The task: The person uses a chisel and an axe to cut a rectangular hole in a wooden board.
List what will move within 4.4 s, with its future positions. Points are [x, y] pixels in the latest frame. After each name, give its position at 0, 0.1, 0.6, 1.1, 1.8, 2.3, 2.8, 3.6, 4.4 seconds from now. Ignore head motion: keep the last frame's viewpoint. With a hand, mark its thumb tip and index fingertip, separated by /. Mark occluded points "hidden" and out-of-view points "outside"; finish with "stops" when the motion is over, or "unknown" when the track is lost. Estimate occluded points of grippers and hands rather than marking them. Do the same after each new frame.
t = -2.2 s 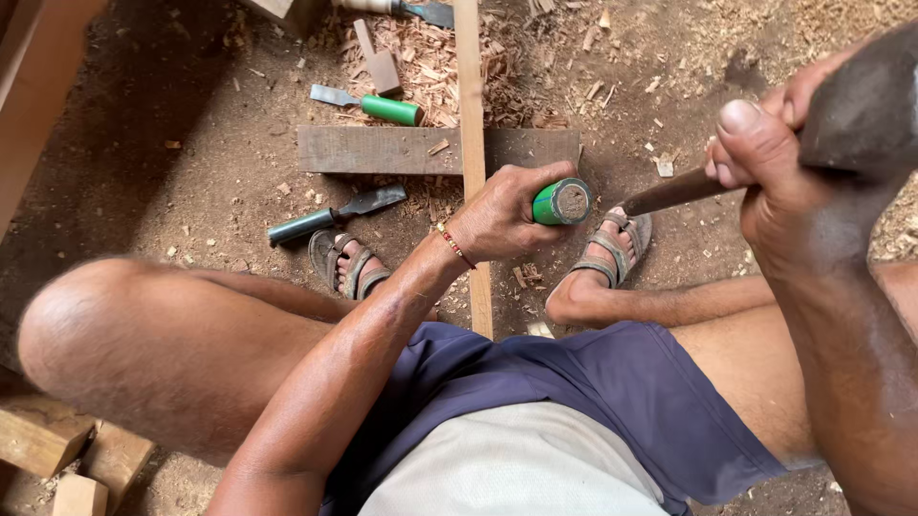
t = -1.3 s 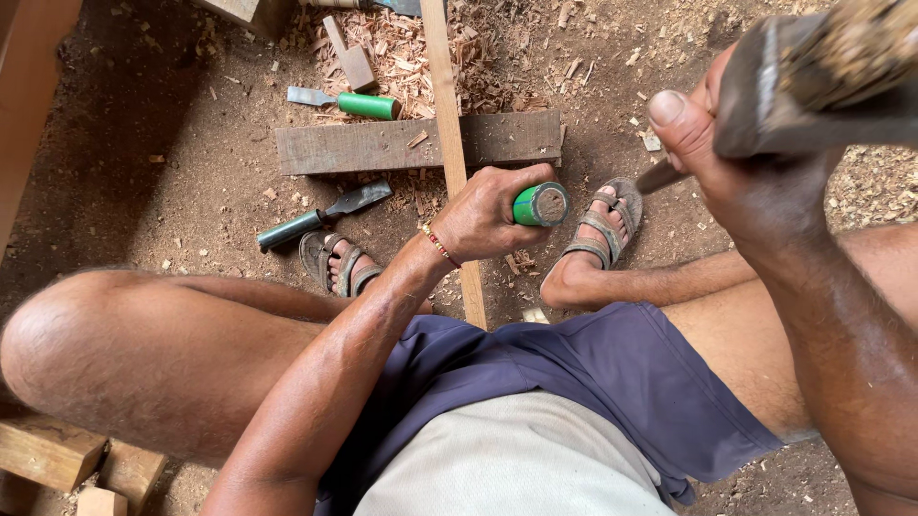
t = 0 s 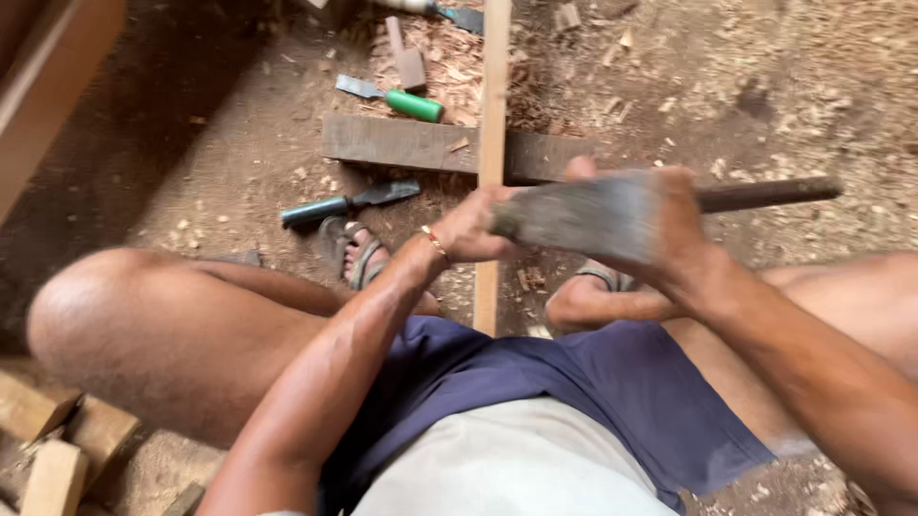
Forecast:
green-handled narrow chisel: [503, 254] [499, 257] [522, 175] [419, 194] [417, 200] [414, 199] [414, 205] hidden hidden
axe with wooden handle: [617, 212] [594, 222] [660, 165] [695, 105] [689, 105] [683, 108] [655, 128] [483, 159] [584, 204]
left hand: [529, 258]/[546, 231] [526, 257]/[542, 224] [570, 187]/[544, 168] [445, 180]/[421, 176] [439, 193]/[418, 185] [437, 193]/[416, 186] [439, 201]/[416, 194] [477, 210]/[464, 190] [507, 230]/[490, 204]
right hand: [574, 205]/[590, 188] [565, 218]/[579, 195] [588, 161]/[605, 152] [626, 100]/[631, 106] [618, 104]/[626, 109] [613, 112]/[622, 113] [576, 137]/[593, 137] [483, 168]/[487, 156] [529, 203]/[536, 180]

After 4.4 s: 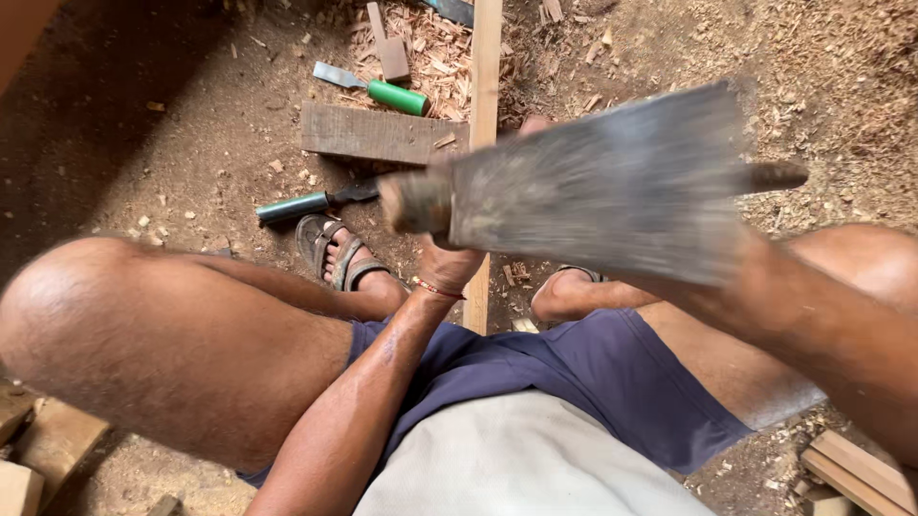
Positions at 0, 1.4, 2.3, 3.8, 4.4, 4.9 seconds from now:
green-handled narrow chisel: hidden [456, 142] [466, 138] [519, 250] stops
axe with wooden handle: [588, 193] [653, 172] [691, 130] [681, 131] stops
left hand: [496, 223]/[477, 197] [535, 149]/[493, 148] [522, 147]/[496, 135] [541, 281]/[548, 262] [539, 288]/[549, 267] [541, 283]/[543, 261]
right hand: [532, 192]/[541, 169] [586, 157]/[610, 158] [615, 126]/[628, 131] [605, 128]/[619, 131] stops

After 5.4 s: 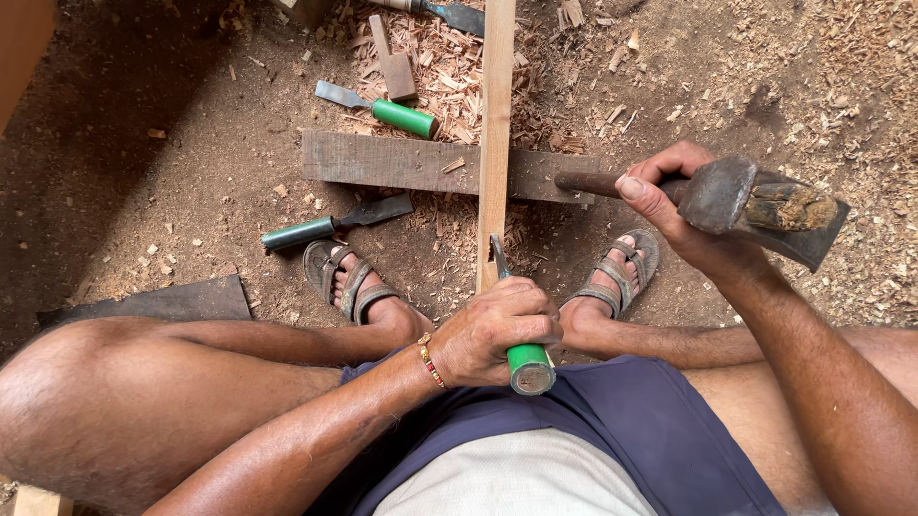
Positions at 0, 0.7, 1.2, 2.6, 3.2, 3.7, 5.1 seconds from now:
green-handled narrow chisel: [521, 330] [512, 318] [520, 300] [514, 286] [516, 275] [521, 266] [511, 262]
axe with wooden handle: [713, 196] [701, 223] [648, 349] [659, 286] [667, 287] [693, 290] [648, 269]
left hand: [546, 369]/[550, 344] [542, 351]/[540, 322] [550, 345]/[547, 312] [525, 317]/[545, 300] [519, 314]/[545, 289] [516, 305]/[529, 287] [517, 287]/[535, 260]
right hand: [622, 189]/[640, 190] [618, 206]/[634, 205] [601, 338]/[629, 318] [613, 295]/[617, 280] [638, 286]/[643, 273] [659, 289]/[669, 283] [565, 285]/[588, 271]

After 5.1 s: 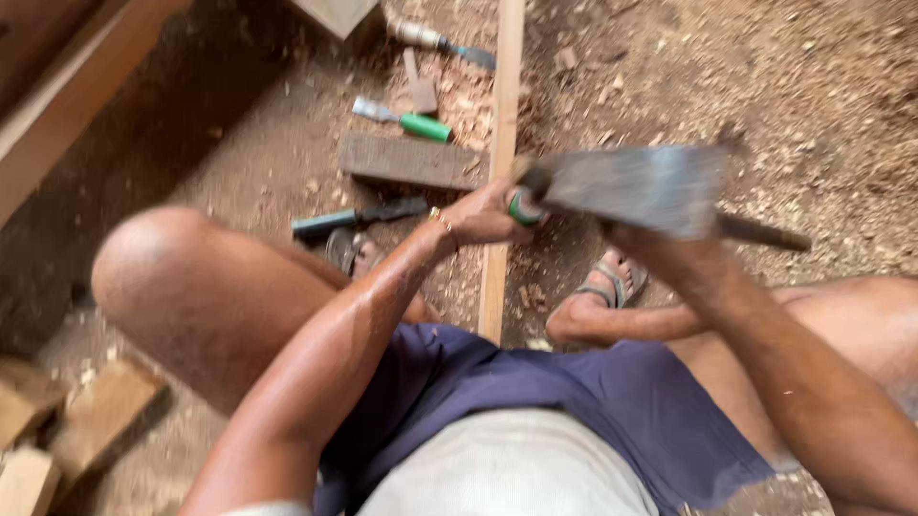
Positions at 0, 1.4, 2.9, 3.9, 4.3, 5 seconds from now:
green-handled narrow chisel: [522, 208] [528, 285] [529, 252] stops
axe with wooden handle: [638, 193] [673, 149] [683, 167] [626, 255] [618, 257] [640, 268]
left hand: [527, 232]/[544, 206] [540, 305]/[546, 284] [543, 288]/[550, 263] [545, 278]/[555, 255] [547, 276]/[556, 254] [544, 285]/[561, 249]
right hand: [570, 211]/[588, 201] [617, 138]/[620, 147] [622, 156]/[633, 159] [605, 252]/[600, 226] [612, 246]/[604, 224] [592, 256]/[606, 227]

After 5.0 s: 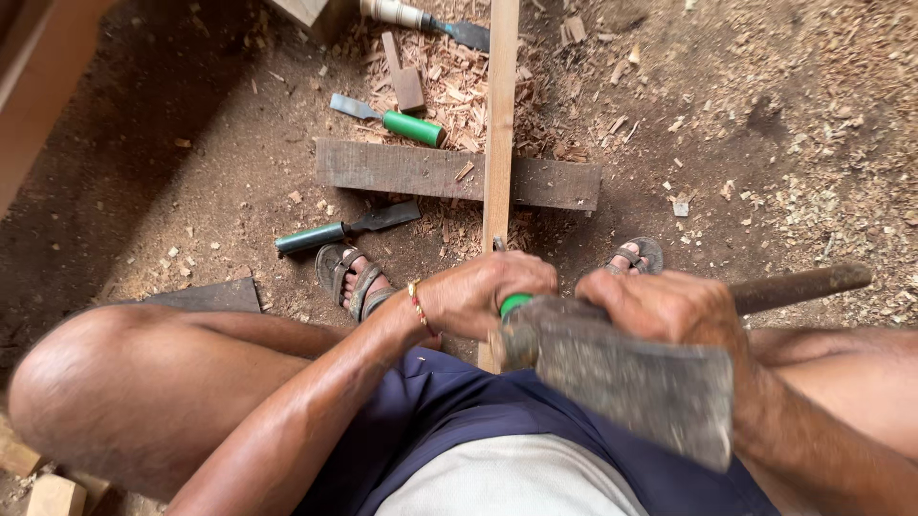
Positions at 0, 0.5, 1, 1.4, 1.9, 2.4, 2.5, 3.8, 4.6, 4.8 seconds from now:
green-handled narrow chisel: [514, 304] [508, 275] [513, 274] [503, 268] [507, 270] [509, 258] [500, 245] [471, 275] [508, 325] [508, 317]
axe with wooden handle: [631, 351] [689, 312] [737, 350] [649, 295] [662, 320] [762, 343] [625, 308] [685, 173] stops
left hand: [529, 346]/[545, 307] [518, 307]/[534, 289] [514, 306]/[526, 292] [515, 299]/[516, 289] [514, 305]/[532, 281] [513, 291]/[532, 275] [517, 290]/[538, 264] [493, 309]/[499, 287] [518, 376]/[527, 354] [519, 366]/[525, 345]
right hand: [577, 331]/[592, 300] [613, 282]/[622, 270] [640, 292]/[648, 286] [614, 284]/[612, 279] [616, 287]/[622, 284] [631, 269]/[642, 268] [592, 270]/[601, 267] [612, 163]/[621, 164] stops

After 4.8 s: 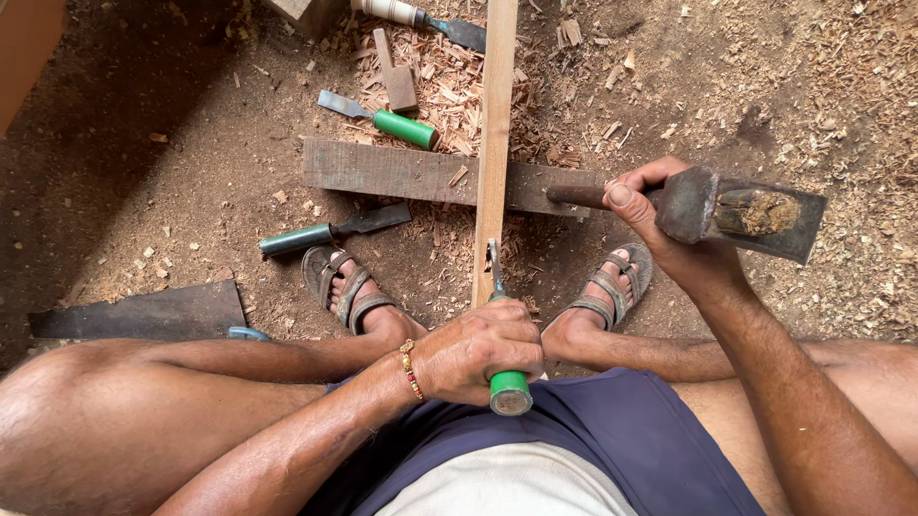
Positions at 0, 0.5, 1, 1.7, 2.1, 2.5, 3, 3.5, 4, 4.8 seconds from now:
green-handled narrow chisel: [506, 348] [506, 352] [506, 353] [501, 337] [515, 341] [516, 340] [512, 342] [512, 340] [508, 335] [501, 319]
axe with wooden handle: [688, 205] [685, 206] [680, 210] [672, 218] [663, 243] [662, 241] [702, 386] [618, 398] [615, 392] [648, 390]
left hand: [518, 398]/[525, 379] [518, 401]/[526, 385] [517, 400]/[525, 384] [518, 381]/[523, 363] [529, 381]/[539, 370] [531, 376]/[539, 366] [522, 382]/[534, 364] [525, 383]/[537, 362] [528, 377]/[537, 357] [520, 361]/[546, 328]
right hand: [612, 194]/[621, 194] [611, 195]/[620, 198] [605, 200]/[617, 198] [598, 208]/[610, 204] [582, 232]/[592, 223] [584, 227]/[594, 221] [597, 334]/[629, 310] [612, 357]/[605, 340] [595, 376]/[607, 340] [583, 367]/[604, 338]

